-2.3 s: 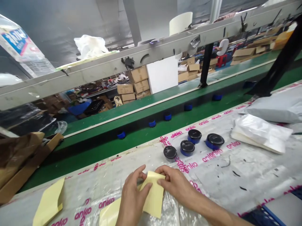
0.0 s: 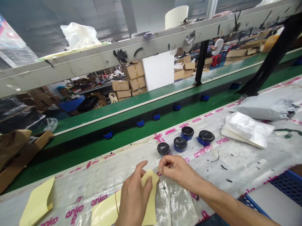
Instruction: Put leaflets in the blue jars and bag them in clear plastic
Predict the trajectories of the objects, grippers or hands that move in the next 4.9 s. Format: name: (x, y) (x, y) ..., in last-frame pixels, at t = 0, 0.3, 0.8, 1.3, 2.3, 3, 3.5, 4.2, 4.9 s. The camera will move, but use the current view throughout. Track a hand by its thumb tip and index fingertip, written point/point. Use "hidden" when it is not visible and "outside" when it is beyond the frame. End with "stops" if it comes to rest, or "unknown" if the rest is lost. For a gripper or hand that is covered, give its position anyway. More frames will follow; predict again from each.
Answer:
yellow sticker sheet: (150, 200) (144, 184) (135, 177) stops
blue jar with black lid: (163, 149) (163, 149) (163, 149) (163, 153) (162, 155) (163, 155) (162, 155) (162, 157) (166, 136)
left hand: (147, 175)/(146, 162) (140, 168)/(138, 155) (166, 156)/(165, 143) (165, 156)/(159, 141) (162, 159)/(163, 146) (162, 160)/(162, 146) (162, 160)/(161, 146) (163, 160)/(159, 145) (168, 140)/(163, 127)
right hand: (163, 171)/(159, 172) (166, 164)/(165, 165) (178, 155)/(177, 157) (173, 155)/(172, 158) (172, 156)/(169, 158) (172, 156)/(169, 158) (170, 156)/(168, 158) (169, 151)/(168, 148) (186, 148)/(181, 148)

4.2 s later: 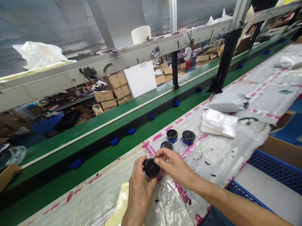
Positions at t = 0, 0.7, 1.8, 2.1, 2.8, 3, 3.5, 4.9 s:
blue jar with black lid: (151, 168) (153, 144) (156, 142) stops
blue jar with black lid: (114, 141) (114, 141) (114, 141) (108, 143) (132, 156) (140, 161) (153, 166) (160, 167)
blue jar with black lid: (131, 131) (131, 131) (116, 131) (114, 131) (184, 143) (186, 146) (192, 160) (190, 158)
left hand: (152, 172)/(146, 157) (155, 148)/(149, 135) (105, 150)/(99, 141) (107, 146)/(107, 138) (135, 154)/(129, 144) (147, 158)/(140, 150) (160, 171)/(156, 157) (131, 158)/(124, 149)
right hand: (156, 162)/(155, 158) (172, 155)/(168, 155) (119, 139)/(118, 129) (114, 141)/(116, 131) (180, 158)/(172, 133) (180, 159)/(174, 138) (186, 168)/(182, 152) unknown

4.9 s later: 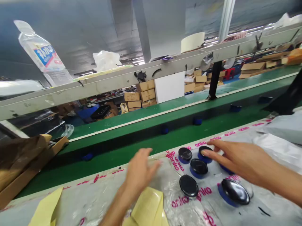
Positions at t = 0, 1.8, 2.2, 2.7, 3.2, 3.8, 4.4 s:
yellow sticker sheet: (149, 207) (149, 207) (149, 207) (149, 207) (149, 207) outside outside
blue jar with black lid: (165, 131) (169, 173) (167, 171) (171, 176) stops
blue jar with black lid: (197, 121) (264, 188) (265, 189) (262, 192) (267, 191) stops
left hand: (158, 161)/(150, 150) (180, 177)/(172, 164) (176, 174)/(166, 162) (174, 182)/(179, 169) (166, 188)/(163, 166) (153, 208)/(147, 192) (185, 220)/(180, 217)

